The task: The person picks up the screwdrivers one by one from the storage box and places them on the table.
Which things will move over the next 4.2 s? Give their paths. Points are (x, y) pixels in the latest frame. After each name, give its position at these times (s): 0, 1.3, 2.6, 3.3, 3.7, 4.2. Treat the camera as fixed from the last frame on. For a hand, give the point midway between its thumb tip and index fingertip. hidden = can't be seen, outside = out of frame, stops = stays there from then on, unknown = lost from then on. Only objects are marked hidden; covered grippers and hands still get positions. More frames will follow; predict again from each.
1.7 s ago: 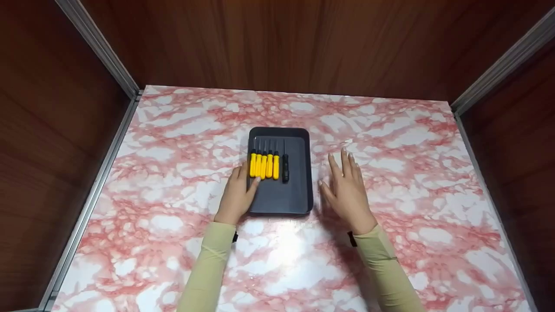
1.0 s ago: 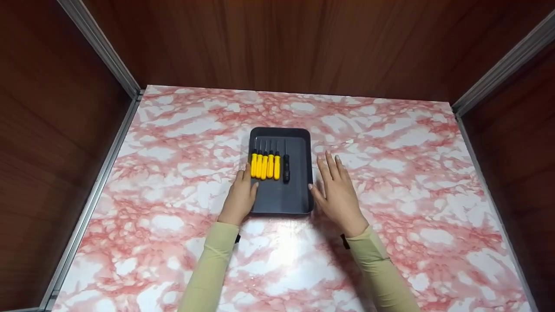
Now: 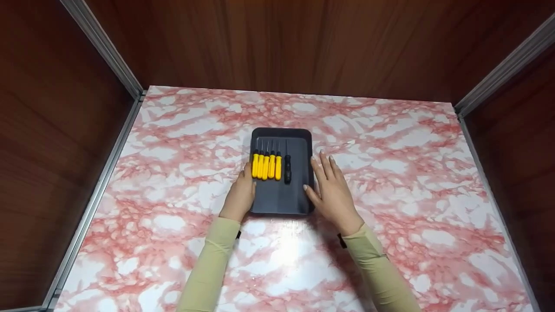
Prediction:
right hand: (313, 170) (302, 169) (293, 166) stops

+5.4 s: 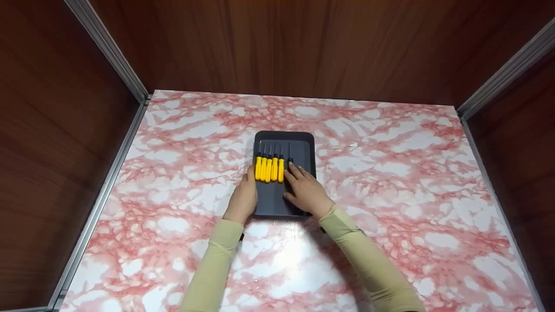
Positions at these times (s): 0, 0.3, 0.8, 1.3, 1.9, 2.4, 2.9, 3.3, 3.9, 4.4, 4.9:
right hand: (289, 179) (290, 181) (293, 179) (300, 175) (300, 171) (301, 171) (302, 167) (303, 169) (306, 169) stops

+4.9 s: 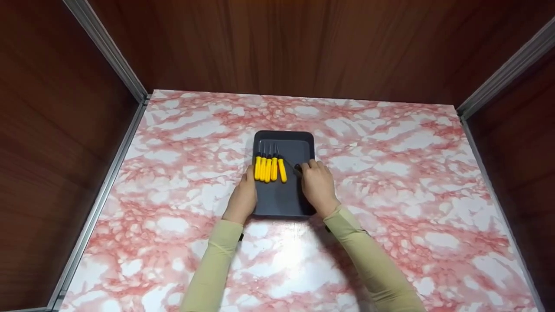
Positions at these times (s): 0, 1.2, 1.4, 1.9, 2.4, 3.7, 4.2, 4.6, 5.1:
black screwdriver: (298, 167) (325, 156) (330, 154) (338, 152) (340, 153) (334, 153) (332, 154) stops
right hand: (309, 169) (332, 160) (337, 157) (346, 156) (347, 156) (340, 155) (339, 154) (337, 152) (336, 151)

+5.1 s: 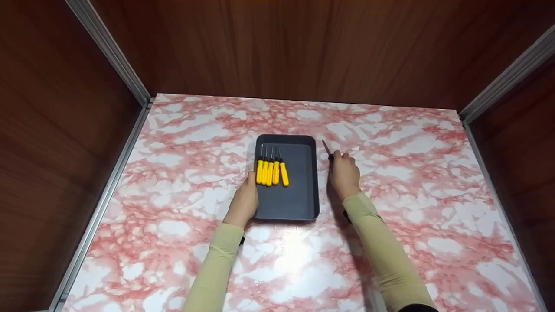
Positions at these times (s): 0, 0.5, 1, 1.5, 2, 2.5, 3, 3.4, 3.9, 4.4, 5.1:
right hand: (338, 155) (337, 156) (336, 156) (337, 158) (337, 161) (335, 161) (332, 157) (324, 156) (317, 156) (308, 157) (301, 158)

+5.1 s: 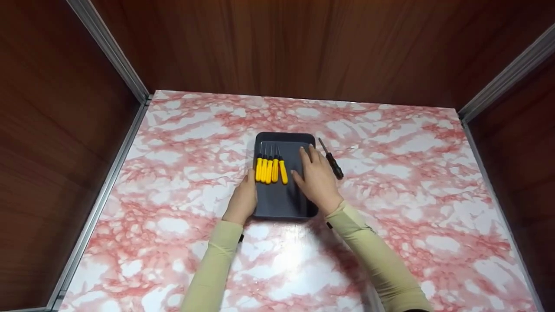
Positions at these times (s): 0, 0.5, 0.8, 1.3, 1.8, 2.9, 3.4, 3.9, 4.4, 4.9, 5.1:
right hand: (301, 156) (296, 158) (296, 157) (292, 161) (287, 166) (286, 174) (289, 174) (293, 171) (294, 166) stops

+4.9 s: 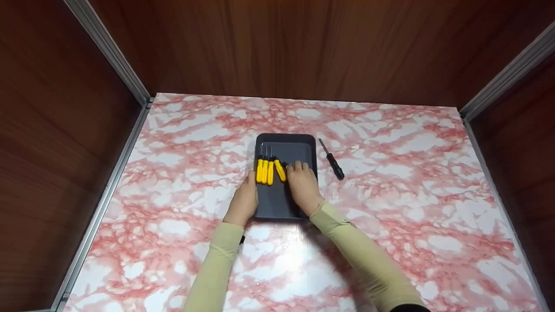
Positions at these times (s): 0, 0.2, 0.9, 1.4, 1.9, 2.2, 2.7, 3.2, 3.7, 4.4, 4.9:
yellow-handled screwdriver: (287, 167) (288, 167) (291, 167) (293, 163) (298, 159) (301, 157) (315, 150) (329, 148) (340, 150) (345, 153) (347, 155)
right hand: (297, 167) (298, 168) (302, 167) (302, 163) (307, 159) (311, 157) (324, 152) (333, 151) (346, 151) (349, 154) (352, 155)

